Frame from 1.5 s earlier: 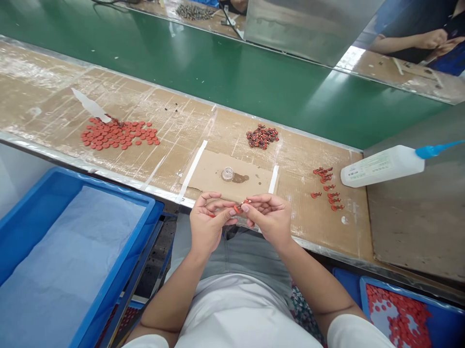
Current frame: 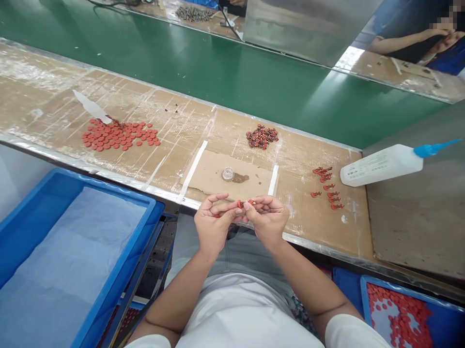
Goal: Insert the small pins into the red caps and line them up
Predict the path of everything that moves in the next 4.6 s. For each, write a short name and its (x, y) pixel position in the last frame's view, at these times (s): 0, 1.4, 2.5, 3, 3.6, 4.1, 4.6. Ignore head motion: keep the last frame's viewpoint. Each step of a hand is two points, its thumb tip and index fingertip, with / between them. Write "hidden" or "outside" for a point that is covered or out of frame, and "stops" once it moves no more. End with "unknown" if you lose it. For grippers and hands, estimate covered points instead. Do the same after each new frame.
small pin with red cap: (243, 204) (246, 222) (323, 202) (319, 200) stops
round red cap: hidden hidden (236, 216) (244, 215) (243, 216) (249, 212) (237, 219)
left hand: (240, 207)/(226, 197) (239, 220)/(224, 210) (237, 202)/(245, 197) (237, 196)/(253, 193) (240, 204)/(249, 196) (240, 211)/(242, 197) (235, 223)/(241, 215)
right hand: (244, 204)/(249, 204) (242, 223)/(247, 211) (322, 201)/(324, 199) (280, 226)/(284, 214) (246, 225)/(247, 211) (252, 218)/(255, 209) (238, 221)/(238, 206)

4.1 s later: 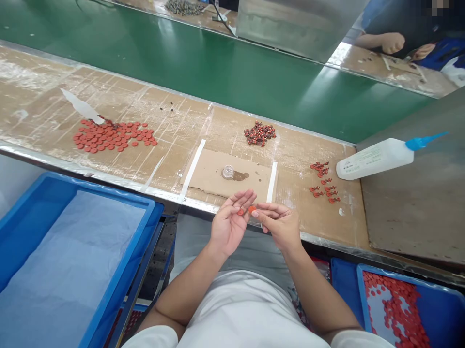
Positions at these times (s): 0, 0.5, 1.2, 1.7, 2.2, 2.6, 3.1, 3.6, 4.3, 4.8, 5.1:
round red cap: (251, 209) (240, 216) (227, 220) (218, 215) (214, 208) (210, 203) (178, 220) (138, 227) (131, 224) (167, 218) (197, 218)
left hand: (242, 208)/(244, 195) (239, 221)/(244, 213) (228, 228)/(225, 211) (215, 218)/(213, 198) (210, 211)/(209, 200) (208, 207)/(207, 197) (170, 203)/(179, 196) (125, 216)/(136, 199) (106, 216)/(122, 199) (152, 209)/(157, 194) (198, 225)/(193, 207)
right hand: (254, 215)/(257, 205) (241, 219)/(240, 203) (228, 224)/(224, 205) (219, 219)/(216, 197) (253, 155)/(253, 148) (234, 155)/(234, 150) (177, 202)/(177, 203) (155, 154)/(157, 151) (119, 187)/(122, 182) (167, 220)/(175, 219) (198, 217)/(202, 219)

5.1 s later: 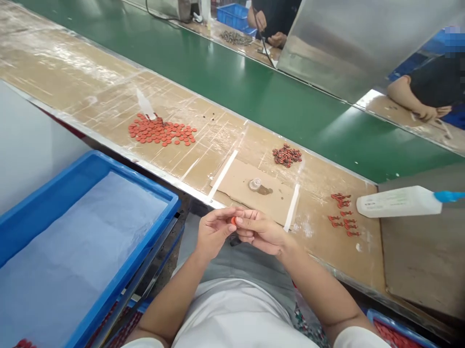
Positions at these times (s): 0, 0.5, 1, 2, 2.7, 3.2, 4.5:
round red cap: (233, 220) (225, 205) (222, 200) (222, 202) (223, 196) (236, 182) (234, 181)
left hand: (234, 227)/(231, 210) (224, 208)/(220, 196) (222, 203)/(217, 192) (220, 205)/(218, 199) (223, 199)/(220, 191) (238, 185)/(235, 178) (234, 183)/(232, 177)
right hand: (237, 220)/(236, 223) (278, 168)/(279, 167) (279, 152)/(278, 154) (267, 179)/(264, 180) (271, 173)/(271, 170) (272, 174)/(273, 170) (263, 181)/(263, 176)

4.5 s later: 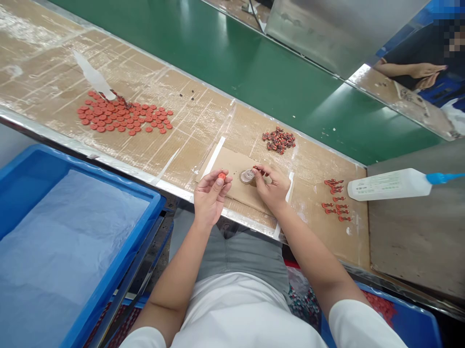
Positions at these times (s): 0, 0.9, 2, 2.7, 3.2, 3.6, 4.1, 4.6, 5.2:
round red cap: (222, 176) (242, 187) (256, 204) (255, 204) (254, 204) (255, 205) (256, 206) (252, 204) (258, 209)
small red and black pin: (255, 169) (271, 174) (275, 198) (269, 204) (268, 205) (266, 205) (268, 206) (265, 205) (269, 208)
left hand: (223, 179)/(220, 171) (243, 192)/(239, 183) (257, 208)/(252, 197) (257, 209)/(252, 199) (256, 210)/(250, 200) (256, 210)/(250, 200) (259, 212)/(251, 202) (254, 212)/(247, 201) (260, 216)/(253, 206)
right hand: (256, 172)/(256, 167) (274, 176)/(273, 173) (274, 205)/(280, 196) (268, 212)/(275, 205) (264, 212)/(273, 205) (264, 212)/(271, 206) (264, 213)/(273, 207) (262, 212)/(268, 206) (265, 214)/(272, 207)

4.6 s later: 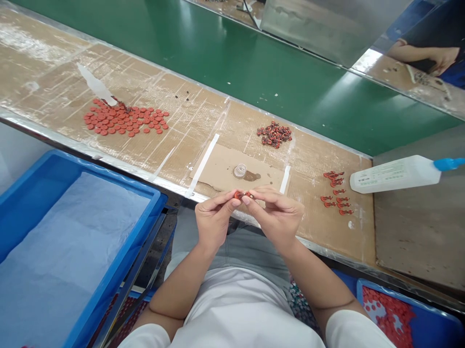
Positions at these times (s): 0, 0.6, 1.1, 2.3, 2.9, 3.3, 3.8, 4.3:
round red cap: (238, 194) (242, 199) (247, 205) (246, 219) (247, 225) (251, 215) (251, 201) (248, 204)
small red and black pin: (248, 194) (252, 198) (257, 202) (254, 211) (257, 218) (260, 209) (261, 200) (258, 203)
left hand: (239, 202)/(233, 192) (245, 206)/(238, 196) (254, 213)/(246, 202) (250, 221)/(241, 211) (252, 228)/(244, 219) (255, 218)/(248, 210) (252, 211)/(241, 197) (253, 210)/(247, 204)
right hand: (245, 202)/(250, 195) (250, 204)/(255, 196) (257, 209)/(264, 200) (254, 218)/(259, 209) (255, 223)/(261, 218) (257, 216)/(264, 206) (263, 204)/(270, 197) (259, 205)/(264, 202)

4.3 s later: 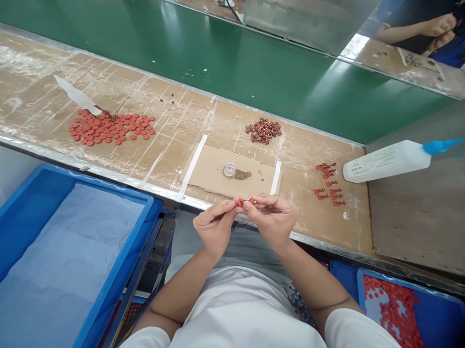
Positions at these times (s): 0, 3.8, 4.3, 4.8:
round red cap: (240, 203) (307, 178) stops
small red and black pin: (250, 201) (312, 175) stops

